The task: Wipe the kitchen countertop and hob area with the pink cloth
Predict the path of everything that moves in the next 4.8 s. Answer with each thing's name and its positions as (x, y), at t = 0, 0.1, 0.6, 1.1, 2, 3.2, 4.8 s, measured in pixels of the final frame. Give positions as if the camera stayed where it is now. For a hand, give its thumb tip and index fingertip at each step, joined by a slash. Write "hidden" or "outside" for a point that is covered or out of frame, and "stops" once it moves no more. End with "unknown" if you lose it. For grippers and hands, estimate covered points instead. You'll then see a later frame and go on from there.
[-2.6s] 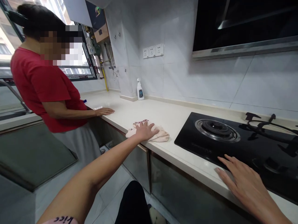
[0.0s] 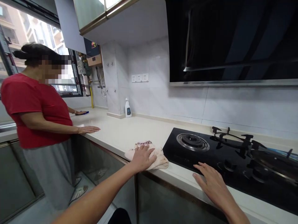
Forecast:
pink cloth: (148, 156) (147, 158) (160, 168) (161, 169) (202, 189) hidden outside
left hand: (154, 157)/(154, 150) (153, 158)/(153, 152) (167, 168)/(165, 160) (142, 157)/(146, 153) (148, 160)/(150, 158) (150, 161)/(152, 159) (148, 163)/(150, 159)
right hand: (195, 175)/(194, 167) (195, 175)/(194, 167) (196, 172)/(194, 167) (153, 175)/(150, 160) (188, 197)/(186, 175) unknown

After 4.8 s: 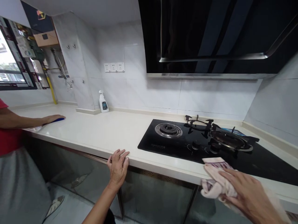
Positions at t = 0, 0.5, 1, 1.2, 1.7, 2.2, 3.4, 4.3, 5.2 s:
pink cloth: (228, 184) (224, 180) (220, 177) (184, 175) (162, 156) (159, 156) (163, 158) (162, 160) (166, 161)
left hand: (126, 158)/(129, 153) (127, 159)/(129, 153) (127, 158)/(130, 154) (127, 159)/(130, 154) (127, 160)/(130, 155) (126, 161)/(130, 155) (170, 167)/(172, 158) (168, 171)/(170, 161) (177, 171)/(171, 152)

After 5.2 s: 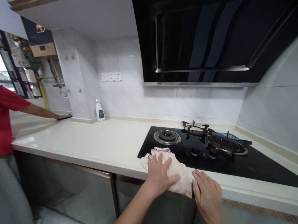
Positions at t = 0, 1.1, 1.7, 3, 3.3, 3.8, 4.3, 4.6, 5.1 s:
pink cloth: (168, 170) (141, 171) (120, 167) (153, 175) (128, 172) (125, 170) (143, 173) (164, 176) (177, 181)
left hand: (179, 180)/(171, 160) (141, 181)/(140, 163) (122, 172)/(119, 159) (153, 188)/(152, 168) (128, 181)/(127, 161) (126, 177)/(125, 161) (150, 185)/(145, 165) (172, 195)/(166, 169) (186, 200)/(180, 173)

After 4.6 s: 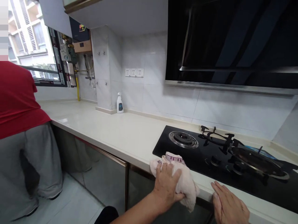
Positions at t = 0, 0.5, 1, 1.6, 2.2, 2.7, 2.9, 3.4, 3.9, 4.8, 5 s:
pink cloth: (177, 176) (191, 185) (190, 185) (172, 177) (155, 171) (153, 170) stops
left hand: (184, 197)/(180, 170) (199, 207)/(195, 178) (192, 203)/(193, 179) (172, 190)/(173, 170) (155, 179)/(155, 163) (153, 178)/(153, 162) (152, 178)/(152, 162) stops

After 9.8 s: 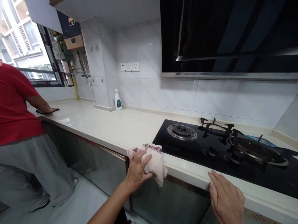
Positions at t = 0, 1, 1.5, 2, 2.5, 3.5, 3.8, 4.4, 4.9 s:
pink cloth: (151, 162) (151, 163) (151, 162) (163, 164) (198, 177) (123, 151) (128, 153) (192, 174) (192, 173)
left hand: (151, 169)/(151, 156) (151, 169)/(151, 157) (151, 169)/(151, 156) (170, 179)/(166, 157) (211, 197)/(207, 172) (124, 155)/(123, 140) (129, 159)/(130, 144) (195, 194)/(194, 169) (180, 179)/(184, 161)
right hand: (211, 184)/(210, 172) (211, 184)/(210, 173) (211, 184)/(210, 173) (211, 183)/(210, 172) (214, 187)/(215, 176) (208, 185)/(209, 174) (208, 184)/(209, 173) (211, 185)/(210, 175) (180, 172)/(183, 159)

